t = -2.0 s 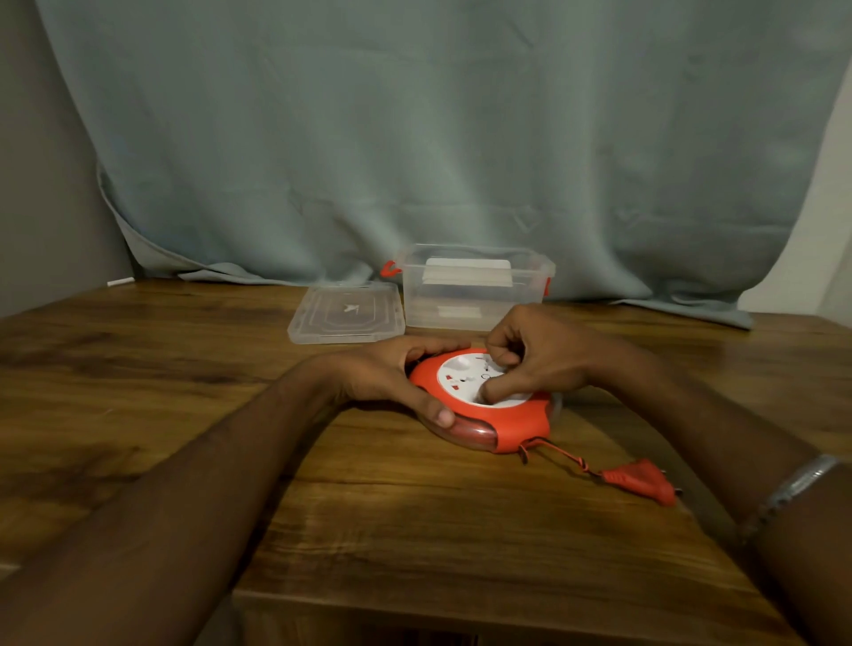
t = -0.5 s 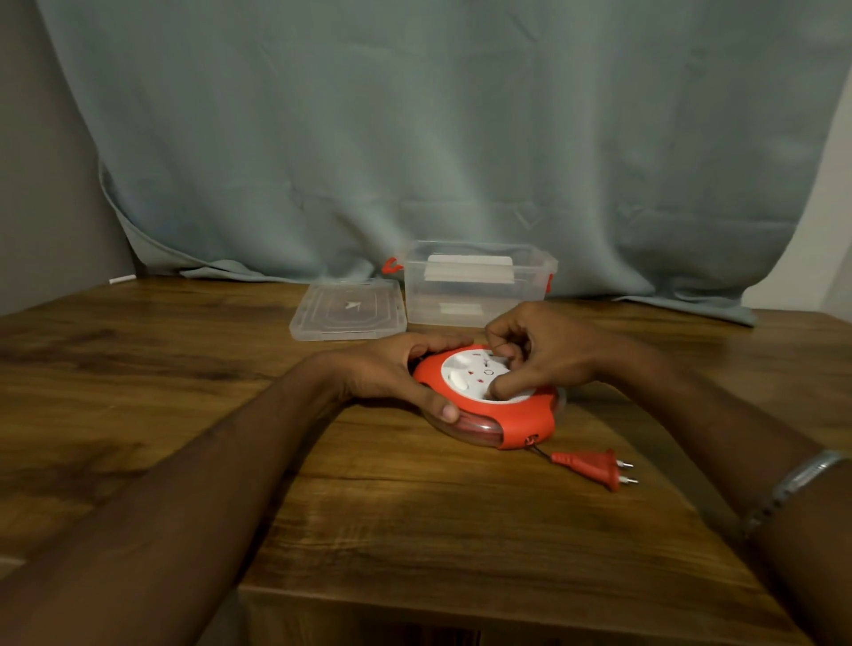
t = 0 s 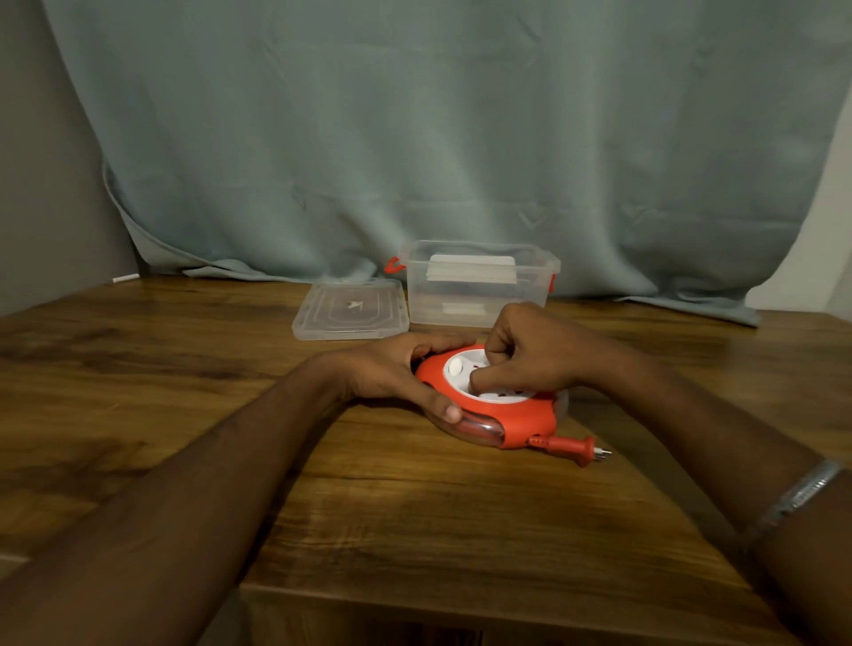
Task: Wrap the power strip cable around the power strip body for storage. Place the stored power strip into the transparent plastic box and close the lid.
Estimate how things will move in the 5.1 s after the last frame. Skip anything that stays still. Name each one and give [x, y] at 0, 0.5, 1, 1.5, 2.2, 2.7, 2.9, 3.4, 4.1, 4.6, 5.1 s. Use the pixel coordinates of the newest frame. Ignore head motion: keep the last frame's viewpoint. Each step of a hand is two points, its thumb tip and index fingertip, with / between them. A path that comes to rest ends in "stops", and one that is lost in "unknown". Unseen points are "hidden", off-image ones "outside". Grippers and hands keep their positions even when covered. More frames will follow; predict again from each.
round red and white power strip reel: [490, 392] [495, 396] [523, 451] [519, 432] [519, 432] [514, 433] [512, 437] [553, 269] [479, 301] [483, 316] [483, 316]
transparent plastic box with red latches: [478, 285] [478, 285] [478, 285] [476, 278] [497, 318] [504, 325] stops
left hand: [458, 422]/[481, 340] [452, 419]/[485, 347] [472, 489]/[512, 374] [423, 252]/[415, 258] [445, 319]/[390, 276] [443, 334]/[402, 276] [443, 334]/[402, 275] [445, 336]/[403, 274] [418, 342]/[401, 278] [422, 351]/[405, 283] [362, 364]/[360, 306]
right hand: [473, 379]/[521, 380] [459, 376]/[497, 374] [495, 346]/[533, 360] [547, 250]/[551, 272] [586, 310]/[606, 313] [516, 401]/[557, 368] [531, 402]/[553, 409] [570, 211]/[572, 159] [488, 264]/[475, 246] [527, 238]/[518, 229] [615, 300]/[611, 280]

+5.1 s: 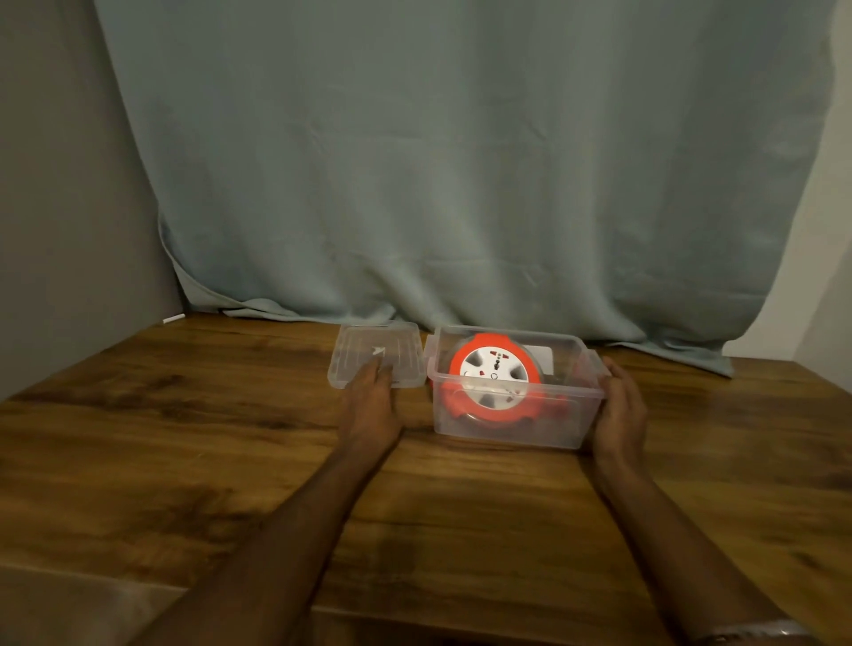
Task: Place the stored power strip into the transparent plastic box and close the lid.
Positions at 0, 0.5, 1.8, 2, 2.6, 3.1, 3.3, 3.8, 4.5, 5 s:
transparent plastic lid: [378, 354] [401, 323] [508, 353] stops
left hand: [391, 415]/[389, 363] [382, 330]/[384, 319] [434, 330]/[436, 345] [453, 341]/[436, 330] [454, 340]/[448, 322] [462, 338]/[448, 319] [502, 345]/[484, 322] [505, 347]/[484, 323] [443, 343]/[437, 340] [447, 353]/[429, 350]
right hand: [603, 374]/[600, 355] [608, 375]/[604, 358] [586, 358]/[596, 347] [598, 368]/[592, 353] [603, 372]/[597, 366] [604, 368]/[590, 354] [601, 369]/[597, 356] [584, 370]/[626, 365] [604, 371]/[600, 350] [605, 368]/[595, 349]

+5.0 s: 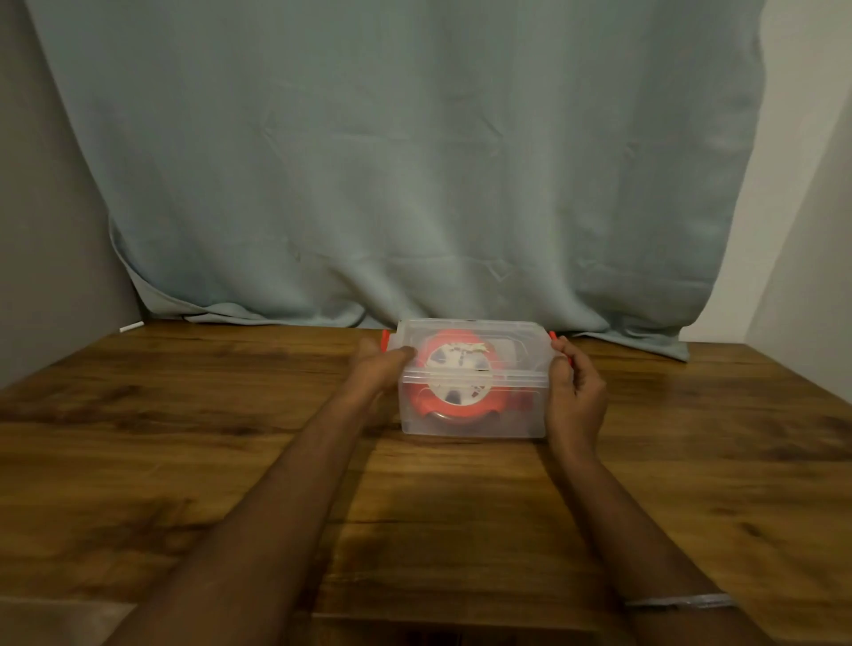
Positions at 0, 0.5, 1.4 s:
round red and white power strip reel: [458, 374] [457, 374] [451, 319]
transparent plastic box with red latches: [474, 394] [473, 392] [464, 331]
transparent plastic lid: [473, 350] [472, 350] [464, 298]
left hand: [412, 350]/[396, 347] [412, 358]/[404, 349] [429, 340]/[414, 297]
right hand: [563, 357]/[555, 339] [551, 378]/[557, 353] [520, 341]/[519, 313]

